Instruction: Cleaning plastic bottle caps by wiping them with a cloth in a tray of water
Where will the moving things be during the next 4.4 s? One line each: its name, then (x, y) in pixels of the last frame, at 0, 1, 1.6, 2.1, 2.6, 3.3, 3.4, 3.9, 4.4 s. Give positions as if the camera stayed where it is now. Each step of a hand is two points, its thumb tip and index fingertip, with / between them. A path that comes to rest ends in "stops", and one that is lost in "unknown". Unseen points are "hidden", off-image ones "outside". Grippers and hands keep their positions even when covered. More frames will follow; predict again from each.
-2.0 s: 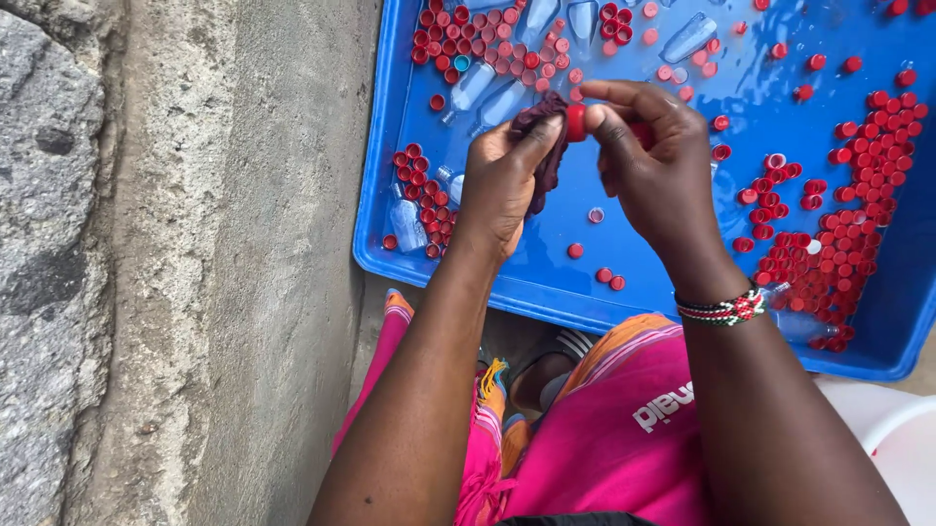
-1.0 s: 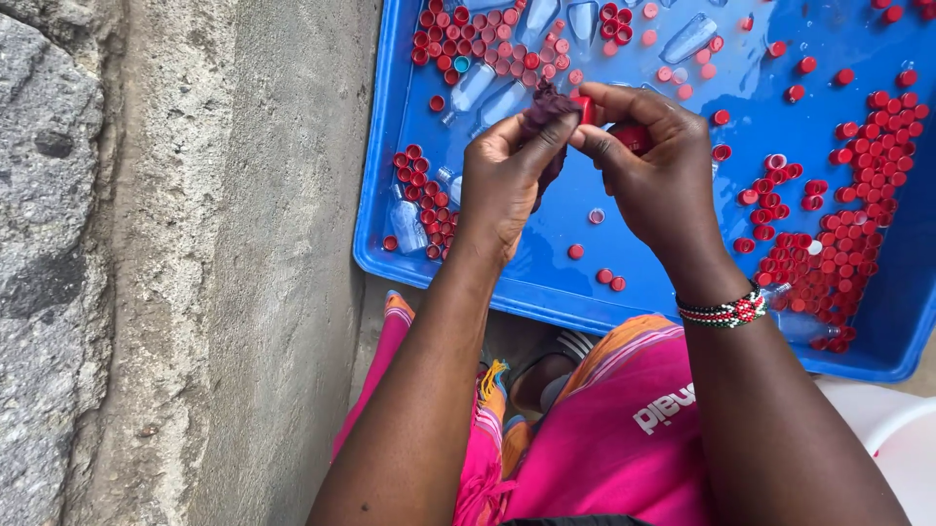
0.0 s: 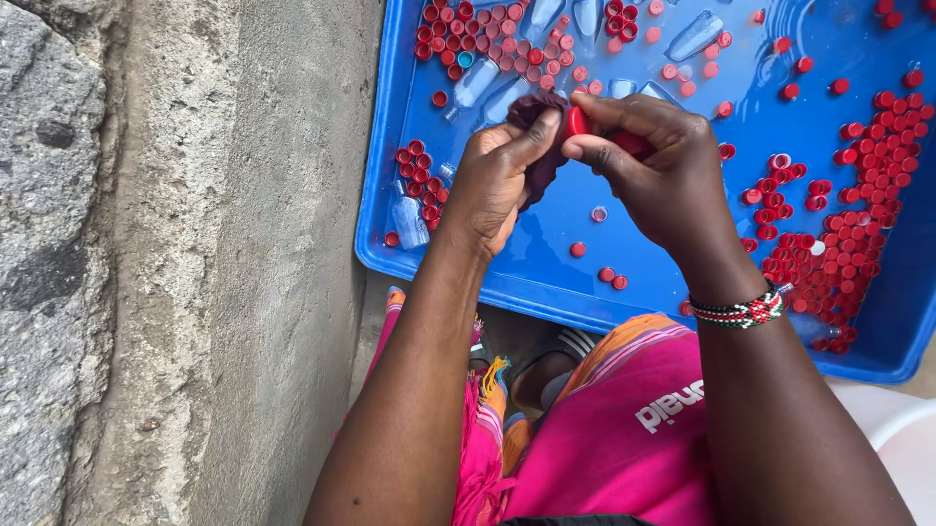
dark maroon cloth: (543, 139) (542, 130) (553, 121) (550, 122) (548, 111) (536, 115) (536, 129) (540, 161) (557, 111)
bunch of red bottle caps: (605, 133) (606, 143) (614, 144) (625, 129) (642, 136) (587, 156) (591, 138) (585, 146) (597, 159)
left hand: (556, 116)/(574, 116) (561, 116)/(560, 136) (568, 128)/(575, 131) (552, 99)/(567, 96) (560, 105)/(568, 107) (564, 136)/(564, 145) (564, 122)/(550, 143) (571, 133)/(563, 136) (566, 142)/(571, 151)
right hand: (564, 148)/(573, 98) (564, 150)/(568, 109) (592, 128)/(577, 102) (617, 98)/(598, 80) (644, 95)/(595, 80) (565, 133)/(556, 151) (561, 135)/(566, 85) (569, 128)/(569, 135) (586, 107)/(584, 175)

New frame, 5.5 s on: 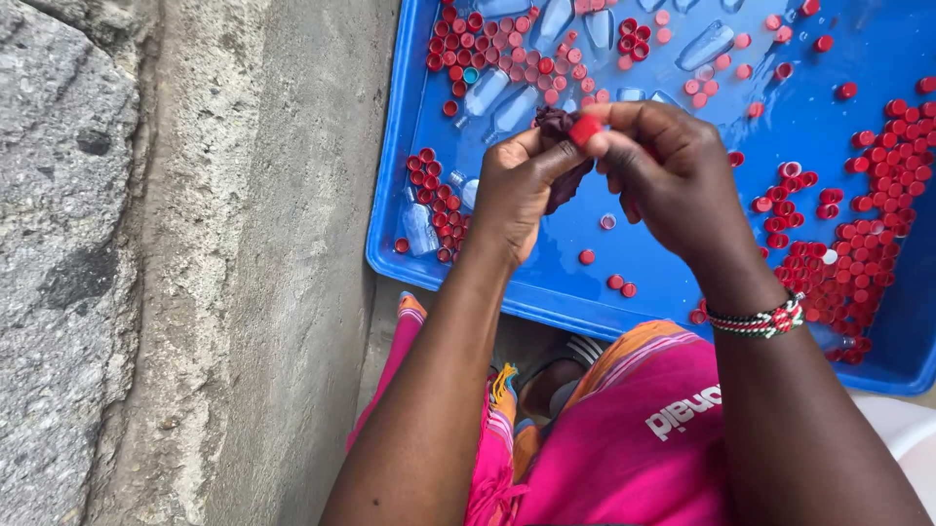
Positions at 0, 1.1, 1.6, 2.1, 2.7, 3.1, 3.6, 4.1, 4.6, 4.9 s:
dark maroon cloth: (563, 150) (574, 144) (561, 117) (571, 113) (522, 112) (518, 159) (545, 170) (546, 152) (555, 139) (554, 125)
bunch of red bottle caps: (600, 145) (642, 155) (609, 166) (608, 171) (722, 129) (673, 235) (607, 201) (602, 130) (632, 157) (639, 142)
left hand: (596, 140)/(585, 139) (595, 133)/(590, 145) (588, 137)/(582, 159) (578, 136)/(578, 149) (540, 124)/(537, 138) (527, 177)/(534, 156) (526, 190)/(521, 176) (553, 152)/(548, 133) (562, 132)/(554, 127) (562, 122)/(559, 116)
right hand: (594, 138)/(583, 116) (636, 101)/(617, 137) (592, 128)/(591, 156) (591, 127)/(589, 163) (726, 113)/(708, 118) (677, 216)/(675, 218) (608, 185)/(598, 196) (602, 144)/(593, 108) (645, 121)/(610, 108) (657, 105)/(627, 85)

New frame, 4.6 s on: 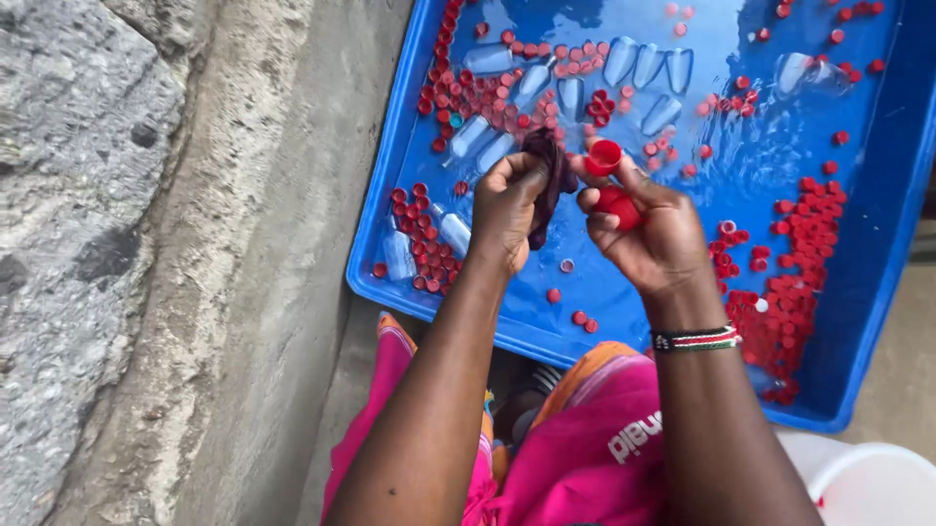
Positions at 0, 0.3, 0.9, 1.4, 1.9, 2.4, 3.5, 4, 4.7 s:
dark maroon cloth: (547, 172) (547, 160) (568, 182) (563, 190) (564, 169) (571, 175) (580, 189) (566, 183) (545, 185)
bunch of red bottle caps: (611, 190) (618, 178) (618, 174) (609, 188) (607, 200) (616, 186) (610, 160) (658, 149) (599, 173)
left hand: (553, 167)/(546, 162) (554, 158)/(552, 153) (581, 185)/(587, 171) (596, 184)/(586, 193) (585, 174)/(575, 200) (582, 175)/(581, 180) (592, 187)/(592, 192) (583, 178)/(584, 172) (562, 176)/(561, 183)
right hand: (623, 161)/(595, 149) (633, 149)/(609, 132) (592, 172)/(594, 147) (579, 187)/(585, 163) (582, 170)/(586, 200) (611, 158)/(596, 159) (626, 140)/(607, 130) (700, 133)/(670, 124) (568, 182)/(575, 157)

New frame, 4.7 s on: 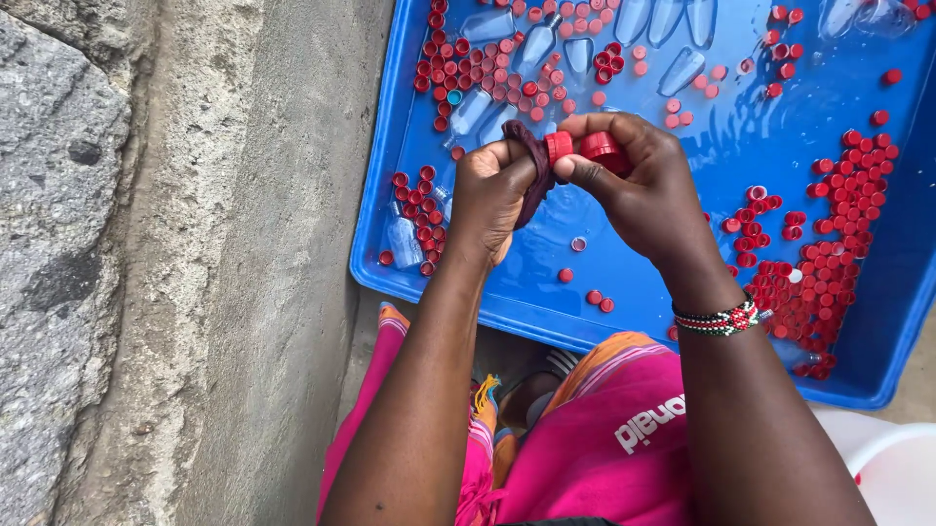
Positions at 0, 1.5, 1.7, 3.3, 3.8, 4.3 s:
left hand: (550, 154)/(549, 162) (559, 145)/(558, 157) (543, 148)/(549, 160) (517, 163)/(506, 180) (525, 161)/(524, 162) (549, 163)/(551, 145)
right hand: (553, 163)/(561, 133) (567, 150)/(559, 121) (590, 132)/(571, 114) unknown

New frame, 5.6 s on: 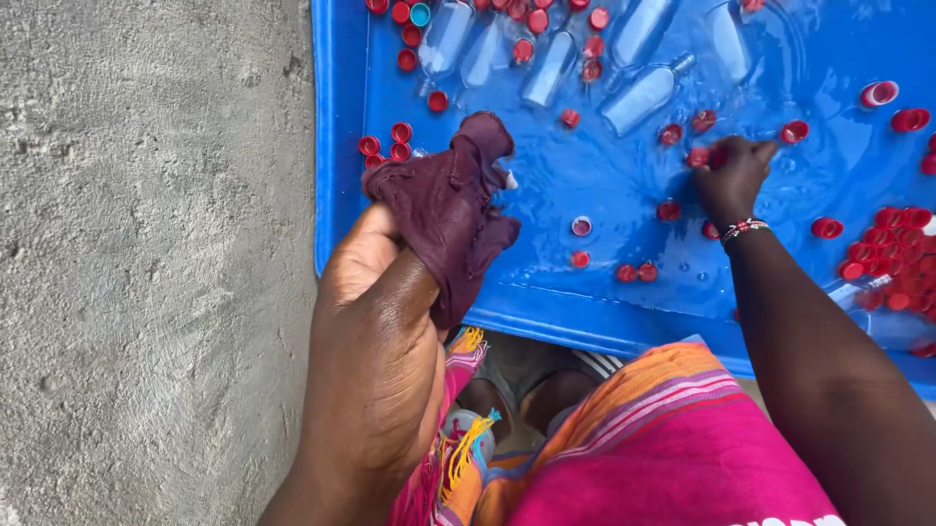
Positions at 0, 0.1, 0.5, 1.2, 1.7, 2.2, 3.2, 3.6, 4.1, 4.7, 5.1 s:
dark maroon cloth: (449, 207) (449, 211) (448, 215) (443, 212) (452, 213) (508, 146) (489, 143) (481, 198) (451, 173) (432, 180) (435, 165)
bunch of red bottle caps: (712, 156) (707, 155) (726, 131) (695, 139) (649, 147) (677, 70) (663, 180) (602, 168) (561, 164) (531, 185) (563, 197)
left hand: (463, 189)/(477, 148) (464, 198)/(475, 154) (468, 209)/(471, 154) (465, 210)/(471, 166) (473, 210)/(480, 159) (532, 178)/(537, 177) (501, 166)/(509, 162) (508, 160)/(513, 174) (487, 174)/(487, 190) (440, 137)/(474, 144) (459, 151)/(462, 168)
right hand: (704, 165)/(711, 147) (692, 166)/(701, 147) (697, 123)/(719, 114) (680, 144)/(698, 136) (627, 150)/(641, 139) (711, 30)/(653, 5) (638, 119)/(660, 23) (525, 201)/(532, 82) (491, 197)/(495, 100) (488, 174)/(490, 106) (576, 91)/(520, 140)

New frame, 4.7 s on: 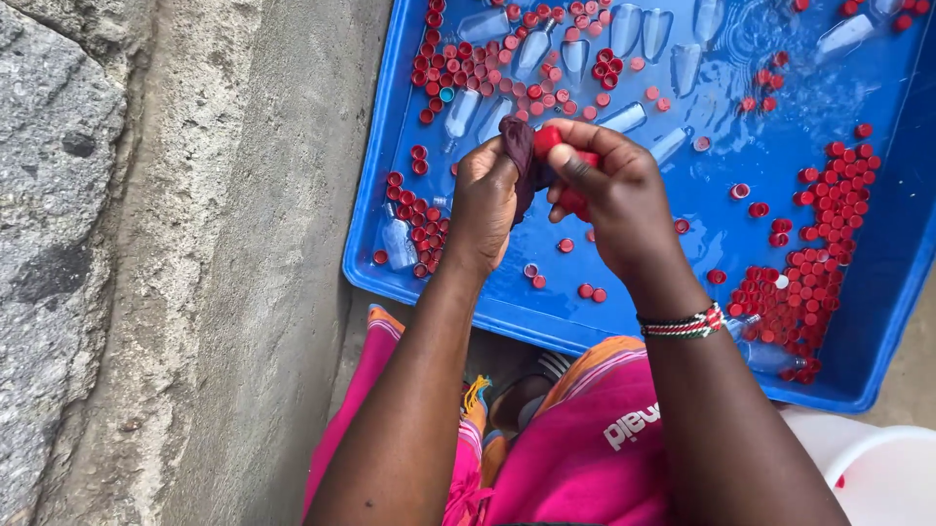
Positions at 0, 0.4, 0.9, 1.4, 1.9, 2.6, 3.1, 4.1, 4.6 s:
dark maroon cloth: (522, 158) (527, 150) (521, 160) (535, 157) (553, 164) (541, 163) (522, 143) (519, 148) (524, 142)
bunch of red bottle caps: (567, 165) (584, 168) (560, 169) (594, 167) (595, 158) (631, 157) (579, 164) (570, 189) (569, 186)
left hand: (531, 138)/(546, 143) (541, 144)/(539, 152) (537, 167)/(543, 176) (535, 149)/(536, 166) (567, 159)/(560, 189) (556, 148)/(569, 122) (530, 143)/(527, 158) (542, 158)/(527, 178) (540, 159)/(539, 167)
right hand: (553, 154)/(550, 131) (596, 122)/(566, 144) (544, 157)/(538, 124) (608, 115)/(573, 133) (634, 113)/(608, 114) (640, 127)/(651, 110) (577, 137)/(562, 107) (555, 144)/(553, 175) (558, 145)/(555, 170)

